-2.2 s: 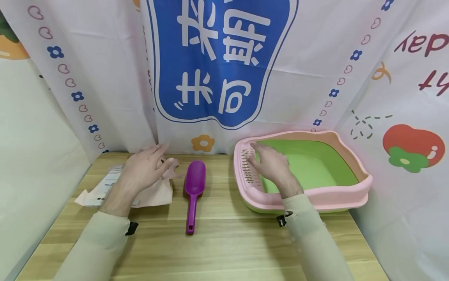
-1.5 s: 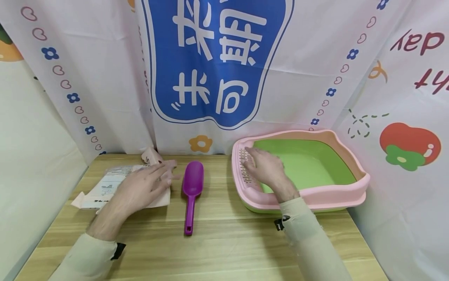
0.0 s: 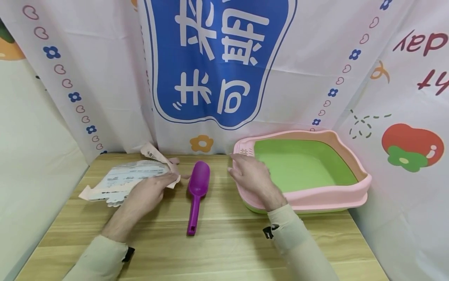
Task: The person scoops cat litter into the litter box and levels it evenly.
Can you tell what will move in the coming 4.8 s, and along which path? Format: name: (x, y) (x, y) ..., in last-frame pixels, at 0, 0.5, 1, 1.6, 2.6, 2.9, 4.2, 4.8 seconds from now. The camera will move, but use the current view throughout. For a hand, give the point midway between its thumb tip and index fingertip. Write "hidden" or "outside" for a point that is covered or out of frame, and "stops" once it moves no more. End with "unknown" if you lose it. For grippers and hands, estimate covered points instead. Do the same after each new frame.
pale pink cat litter bag: (132, 180) (142, 179) (144, 180) (147, 175) (151, 175) (152, 173) (157, 172) (157, 172)
purple plastic scoop: (197, 191) (201, 192) (199, 193) (192, 193) (189, 193) (186, 193) stops
white sealing clip: (115, 201) (130, 200) hidden hidden hidden hidden hidden hidden
left hand: (166, 179) (179, 176) (176, 181) (161, 184) (153, 187) (146, 185) (139, 173) (139, 171)
right hand: (222, 161) (204, 168) (191, 174) (184, 172) (177, 179) (179, 178) (183, 171) (184, 170)

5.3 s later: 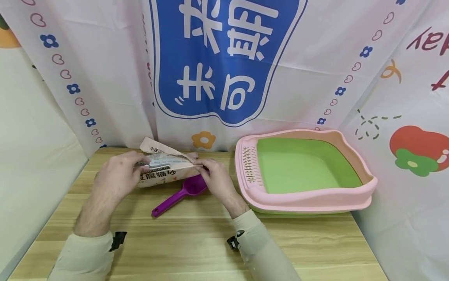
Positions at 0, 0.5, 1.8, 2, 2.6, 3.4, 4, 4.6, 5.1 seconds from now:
white sealing clip: (154, 166) (162, 177) (186, 218) (187, 221) (186, 225) (181, 228) stops
left hand: (141, 165) (155, 173) (182, 219) (183, 222) (181, 227) (185, 197) (172, 178) (161, 174) (161, 174)
right hand: (189, 166) (189, 167) (189, 167) (189, 167) (189, 167) (189, 167) (189, 167) (188, 167) (195, 160)

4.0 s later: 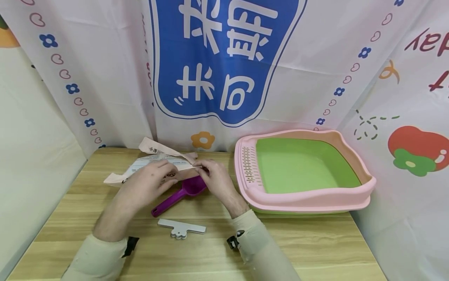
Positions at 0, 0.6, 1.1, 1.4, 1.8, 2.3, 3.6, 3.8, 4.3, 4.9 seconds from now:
pale pink cat litter bag: (157, 168) (158, 167) (161, 168) (161, 168) (162, 167) (162, 164) (164, 162) stops
left hand: (171, 178) (161, 174) (160, 174) (161, 174) (161, 175) (161, 173) (144, 160) stops
right hand: (188, 167) (188, 167) (195, 160) (195, 160) (193, 159) (193, 159) (196, 155) (198, 154) (184, 157) (177, 153)

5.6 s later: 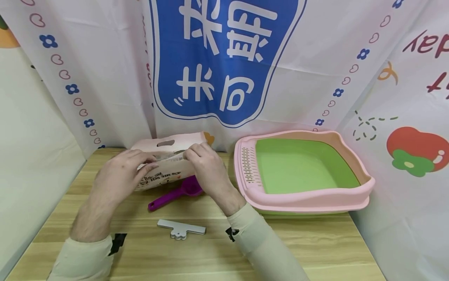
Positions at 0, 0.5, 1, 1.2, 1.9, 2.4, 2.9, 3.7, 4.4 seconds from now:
pale pink cat litter bag: (164, 165) (163, 166) (161, 167) (160, 166) (158, 172) (157, 167) (159, 162) (151, 163) (137, 167)
left hand: (150, 164) (148, 161) (154, 158) (158, 157) (151, 172) (149, 156) (143, 136) (129, 137) (114, 142)
right hand: (185, 157) (184, 160) (184, 161) (185, 161) (186, 160) (187, 160) (190, 160) (183, 159) (172, 157)

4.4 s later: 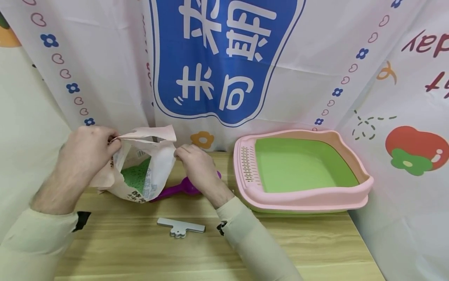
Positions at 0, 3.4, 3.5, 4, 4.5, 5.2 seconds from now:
pale pink cat litter bag: (137, 165) (138, 160) (138, 160) (139, 160) (140, 160) (145, 162)
purple plastic scoop: (183, 187) (194, 175) (195, 175) (196, 173) (201, 162) (210, 153)
left hand: (114, 140) (118, 131) (118, 131) (118, 132) (119, 133) (127, 137)
right hand: (172, 156) (178, 186) (179, 185) (187, 174) (192, 160) (205, 150)

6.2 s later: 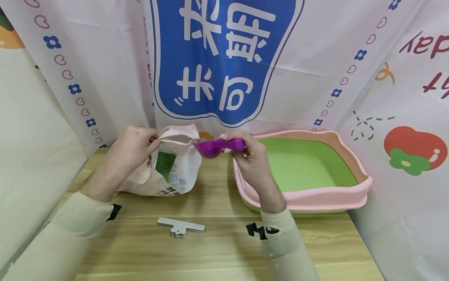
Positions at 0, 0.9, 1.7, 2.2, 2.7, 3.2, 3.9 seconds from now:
pale pink cat litter bag: (161, 165) (161, 165) (165, 170) (164, 173) (167, 173) (171, 174) (175, 174)
purple plastic scoop: (217, 147) (197, 163) (188, 168) (199, 176) (200, 176) (198, 178) (192, 175)
left hand: (155, 142) (159, 142) (159, 156) (153, 152) unknown
right hand: (218, 145) (195, 160) (186, 166) (193, 169) (197, 168) (199, 175) (192, 178)

